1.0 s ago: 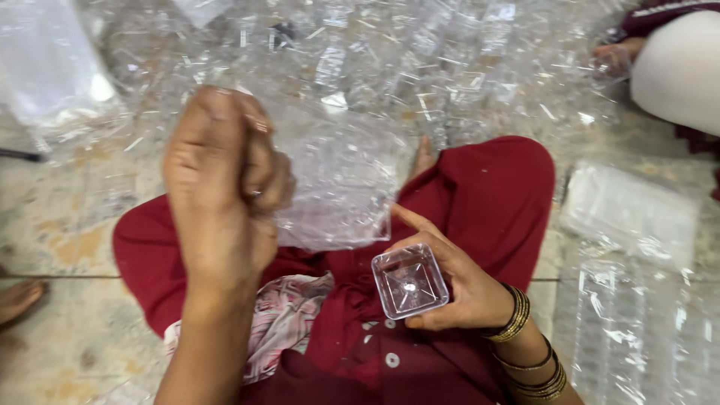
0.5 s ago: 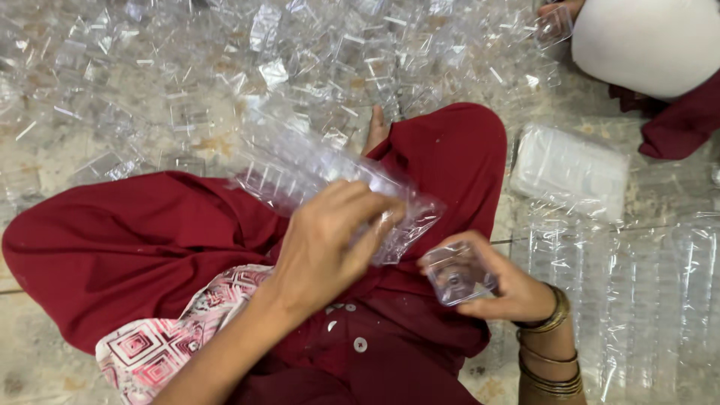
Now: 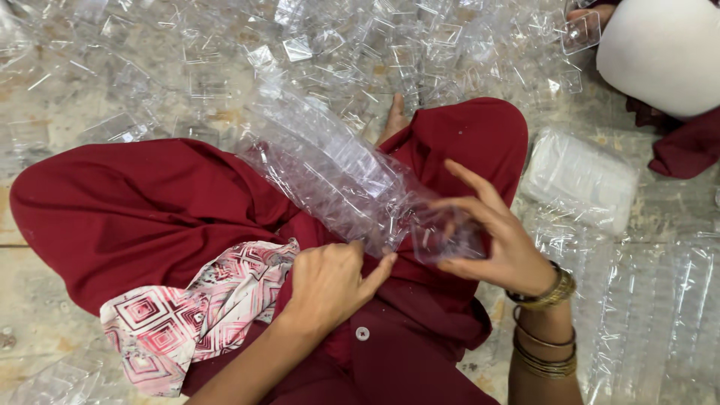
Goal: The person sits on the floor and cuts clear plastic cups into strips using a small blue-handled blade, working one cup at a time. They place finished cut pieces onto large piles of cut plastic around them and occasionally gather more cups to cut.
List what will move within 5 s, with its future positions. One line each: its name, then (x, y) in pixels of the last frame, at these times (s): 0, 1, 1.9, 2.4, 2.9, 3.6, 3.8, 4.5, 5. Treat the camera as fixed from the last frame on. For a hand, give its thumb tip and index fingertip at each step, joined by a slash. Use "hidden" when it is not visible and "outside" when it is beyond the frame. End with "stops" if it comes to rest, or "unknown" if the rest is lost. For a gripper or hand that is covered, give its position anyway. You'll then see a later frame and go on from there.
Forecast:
clear plastic bag of stacked cups: (332, 171) (413, 178) (390, 173) (388, 171) (412, 176) (382, 161) (338, 172) (331, 171) (350, 198)
clear square plastic cup: (447, 234) (557, 179) (525, 179) (527, 194) (467, 281) (495, 243) (570, 221) hidden hidden
left hand: (390, 259)/(353, 269) (391, 175)/(368, 124) (450, 291)/(422, 277) (448, 254)/(423, 266) (442, 272)/(471, 252) (441, 243)/(450, 218) (434, 263)/(442, 244) (420, 221)/(426, 211) (469, 276)/(481, 274)
right hand: (444, 267)/(438, 210) (567, 184)/(557, 139) (541, 183)/(532, 131) (538, 194)/(540, 142) (474, 293)/(444, 242) (499, 271)/(485, 210) (563, 225)/(575, 193) (483, 231)/(490, 213) (444, 176)/(422, 161)

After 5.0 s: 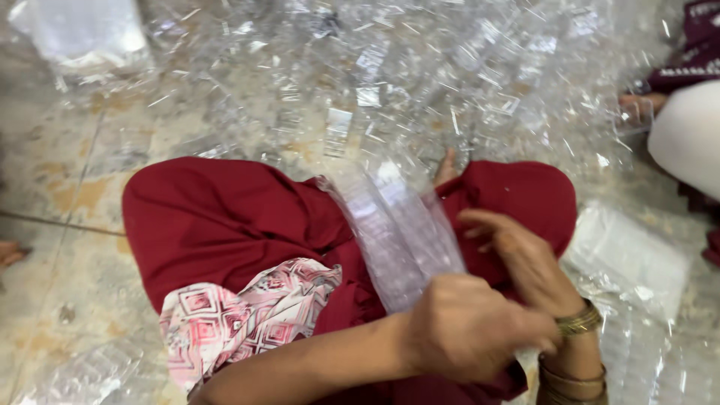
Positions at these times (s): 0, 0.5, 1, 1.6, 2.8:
clear plastic bag of stacked cups: (399, 239) (261, 157) (95, 233) (89, 250) (89, 250)
small blue-handled blade: hidden (380, 201) (383, 200) (382, 194) (378, 98)
left hand: (524, 331)/(538, 331) (109, 44)/(99, 43) (31, 140)/(38, 152) (83, 128)/(101, 148) (176, 30)/(150, 23)
right hand: (497, 233)/(475, 215) (400, 235)/(391, 208) (406, 199)/(404, 196) (387, 200)/(391, 192) (372, 102)/(376, 93)

